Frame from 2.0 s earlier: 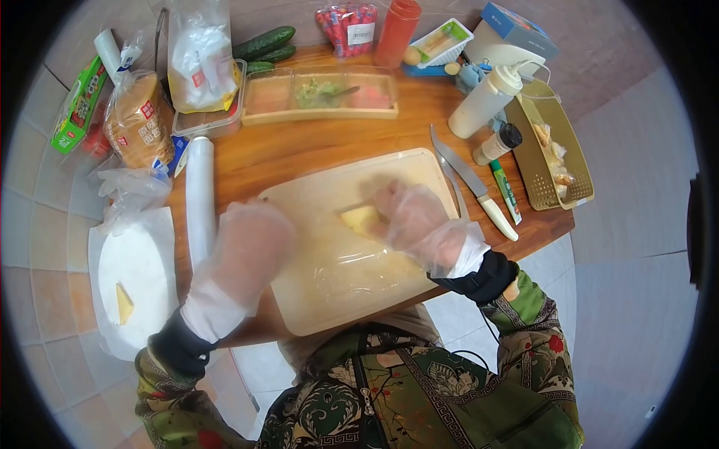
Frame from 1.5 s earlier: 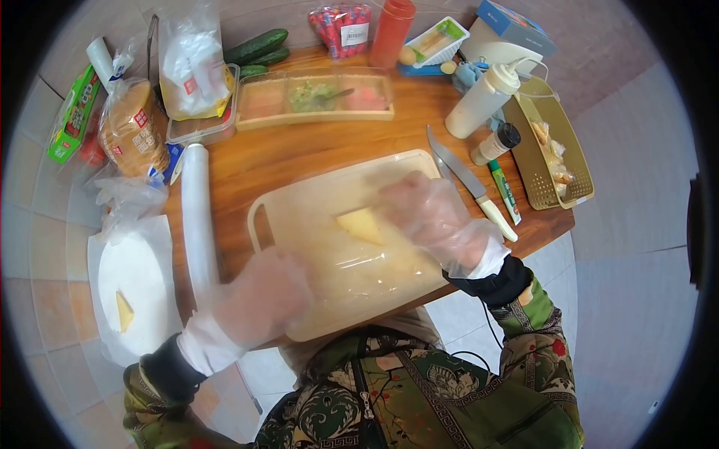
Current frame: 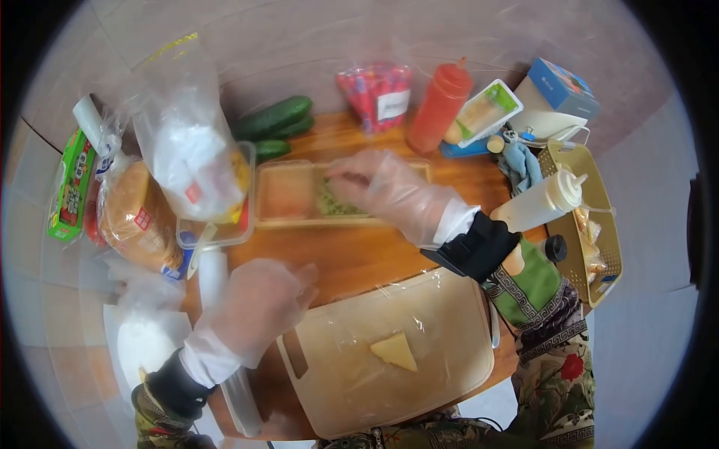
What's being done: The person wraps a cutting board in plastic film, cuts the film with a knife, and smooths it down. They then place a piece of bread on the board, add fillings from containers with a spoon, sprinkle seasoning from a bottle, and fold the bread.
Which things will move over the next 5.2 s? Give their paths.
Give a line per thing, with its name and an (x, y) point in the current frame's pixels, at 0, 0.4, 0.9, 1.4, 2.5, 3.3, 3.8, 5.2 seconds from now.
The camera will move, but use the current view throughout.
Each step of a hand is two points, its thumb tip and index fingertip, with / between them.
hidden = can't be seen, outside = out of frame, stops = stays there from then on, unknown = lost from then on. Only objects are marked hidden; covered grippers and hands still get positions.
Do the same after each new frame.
small metal spoon: hidden hidden (309, 171) (323, 189) (379, 258) (413, 259) (438, 275) hidden
clear container of red sauce: (286, 192) (286, 192) (286, 192) (287, 194) (265, 252) (267, 265) (293, 269) (359, 305)
long wooden tray: (342, 198) (342, 198) (342, 198) (342, 198) (342, 198) (355, 196) (370, 223) (370, 220)
left hand: (309, 293)/(307, 278) (301, 283)/(299, 265) (287, 222)/(296, 242) (275, 206)/(294, 226) (264, 291)/(264, 304) (258, 294)/(264, 317) (287, 308)/(290, 328) (351, 368)/(343, 367)
right hand: (336, 188)/(334, 175) (355, 194)/(353, 191) (334, 184)/(319, 169) (348, 199)/(337, 186) (394, 225)/(386, 236) (407, 229)/(404, 231) (453, 260)/(433, 257) (441, 364)/(412, 366)

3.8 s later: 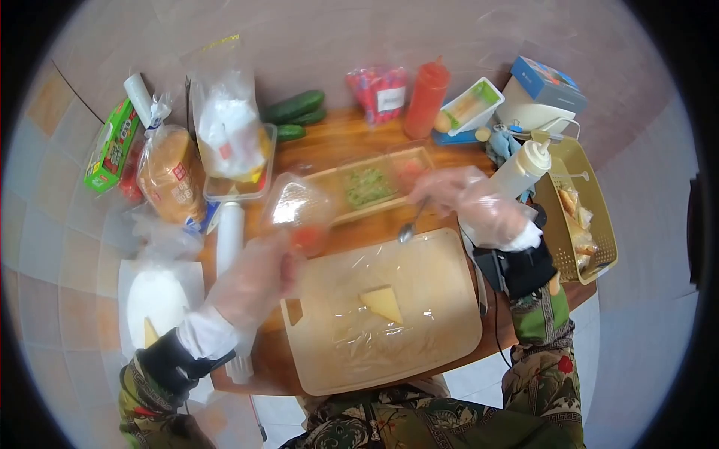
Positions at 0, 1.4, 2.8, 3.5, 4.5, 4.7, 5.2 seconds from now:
small metal spoon: (415, 220) hidden (370, 267) (368, 278) (398, 272) (404, 275) (405, 287)
clear container of red sauce: (298, 213) (353, 240) (355, 254) (350, 256) (382, 251) (388, 256) (391, 265)
left hand: (288, 238)/(289, 258) (333, 284)/(329, 294) (323, 277)/(322, 296) (318, 286)/(313, 287) (358, 280)/(349, 278) (362, 283)/(352, 283) (372, 281)/(361, 283)
right hand: (429, 211)/(412, 208) (414, 293)/(383, 279) (402, 288)/(392, 277) (396, 280)/(396, 277) (422, 266)/(421, 262) (429, 270)/(429, 268) (435, 288)/(429, 284)

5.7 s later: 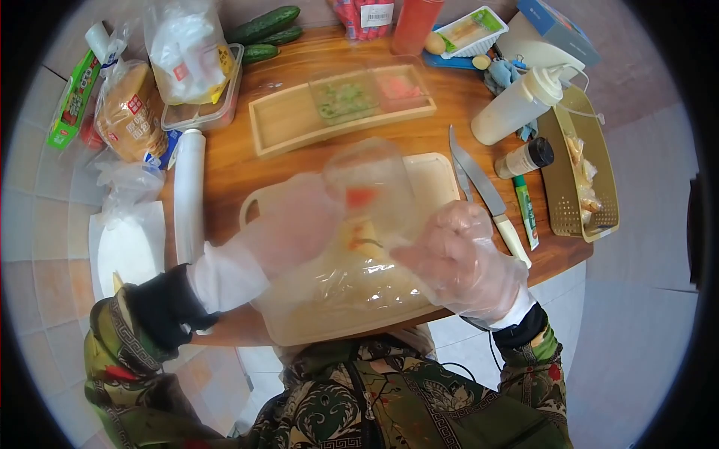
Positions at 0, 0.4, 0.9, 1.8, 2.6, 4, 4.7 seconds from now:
small metal spoon: (377, 245) (376, 252) (376, 241) (383, 189) (379, 206) (374, 242) (383, 237)
clear container of red sauce: (367, 183) (363, 178) (360, 179) (364, 180) (367, 179) (357, 173) (269, 103)
left hand: (340, 205)/(323, 208) (336, 197)/(316, 202) (334, 195)/(315, 206) (340, 197)/(320, 203) (343, 193)/(320, 208) (320, 197)/(311, 195) (242, 121)/(231, 144)
right hand: (422, 270)/(405, 257) (418, 273)/(398, 261) (416, 273)/(399, 253) (423, 216)/(409, 198) (419, 217)/(411, 208) (417, 264)/(402, 251) (433, 256)/(420, 246)

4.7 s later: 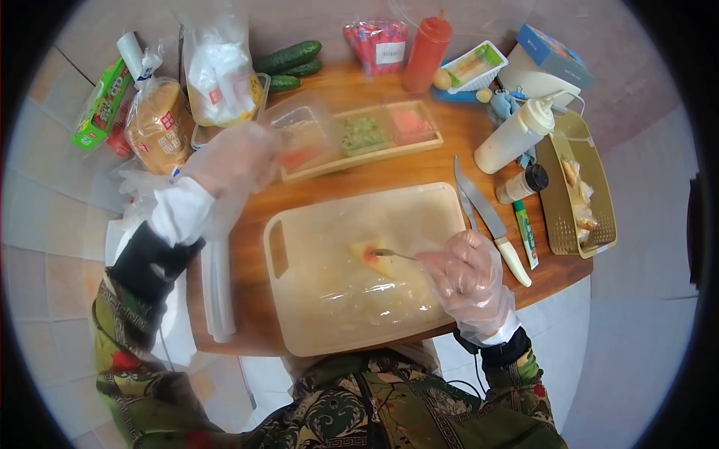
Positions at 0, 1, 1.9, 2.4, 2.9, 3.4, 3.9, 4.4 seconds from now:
small metal spoon: (397, 255) (394, 252) (407, 226) (395, 142) hidden hidden hidden hidden
left hand: (275, 148)/(263, 168) (278, 162)/(276, 180) (255, 163)/(258, 167) (265, 177)/(263, 178) (269, 180)/(263, 194) (264, 190)/(256, 203) (277, 193)/(260, 203) (286, 197)/(279, 202)
right hand: (440, 272)/(429, 262) (433, 267)/(422, 259) (442, 236)/(439, 230) (433, 145)/(427, 137) (366, 117)/(362, 117) (370, 138)/(358, 131) (373, 143)/(359, 136) (376, 134)/(370, 127)

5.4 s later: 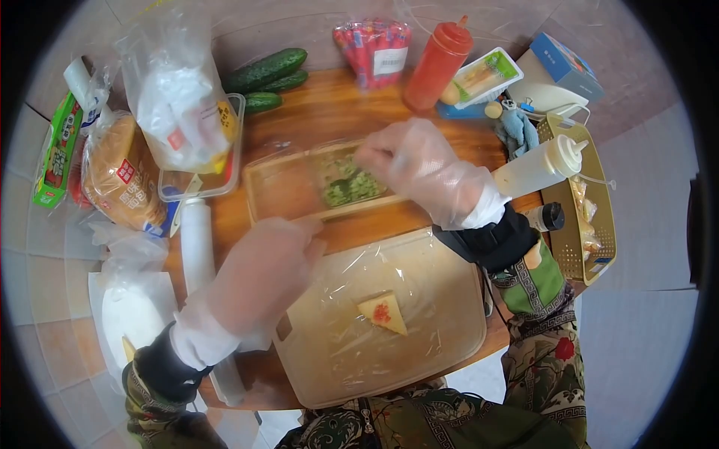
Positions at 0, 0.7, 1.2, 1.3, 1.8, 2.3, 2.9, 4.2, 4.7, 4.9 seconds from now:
small metal spoon: (362, 169) (374, 155) (415, 259) (419, 275) (415, 290) (411, 291) (398, 277) (391, 274) (396, 274) (398, 279)
slim metal knife: (486, 284) (486, 284) (486, 284) (486, 284) (486, 284) (486, 284) (486, 284) (499, 259) (465, 302) (464, 302)
left hand: (318, 246)/(312, 231) (309, 211)/(299, 210) (348, 223)/(327, 235) (369, 240)/(345, 244) (412, 285)/(410, 249) (414, 292)/(416, 251) (400, 285)/(401, 254) (393, 276)/(387, 262) (395, 274)/(389, 264) (399, 279)/(393, 268)
right hand: (365, 160)/(366, 161) (394, 142)/(379, 144) (441, 226)/(432, 229) (439, 248)/(431, 247) (437, 271)/(431, 266) (426, 271)/(421, 268) (499, 252)/(500, 256) (511, 283)/(506, 276) (492, 308)/(484, 299) (490, 307)/(483, 299)

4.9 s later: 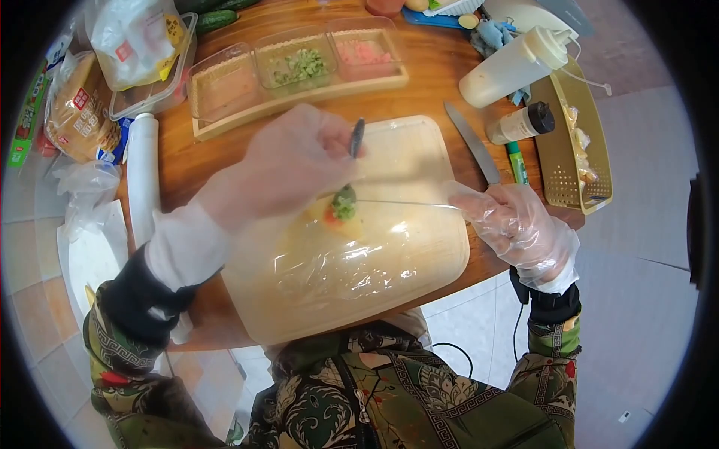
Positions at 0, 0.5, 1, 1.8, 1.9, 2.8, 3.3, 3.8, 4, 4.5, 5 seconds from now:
small metal spoon: (351, 169) (351, 173) (350, 173) (353, 177) (354, 177) (355, 173) (348, 163) (337, 160) (337, 162) (331, 161) (327, 158)
slim metal knife: (438, 205) (437, 213) (436, 212) (442, 224) (440, 218) (432, 220) (429, 218) (423, 209) (418, 208) stops
left hand: (350, 167)/(344, 157) (348, 168)/(345, 160) (350, 170)/(347, 161) (350, 176)/(351, 165) (350, 177)/(352, 165) (357, 176)/(354, 164) (345, 163)/(345, 152) (335, 160)/(334, 145) (333, 164)/(332, 150) (329, 163)/(327, 148) (326, 159)/(319, 140)
right hand: (472, 213)/(462, 203) (470, 215)/(457, 212) (475, 222)/(458, 206) (470, 230)/(460, 219) (469, 226)/(462, 214) (462, 237)/(448, 217) (463, 230)/(445, 214) (462, 219)/(437, 207) (458, 217)/(433, 201) (452, 221)/(429, 207) (453, 221)/(431, 206)

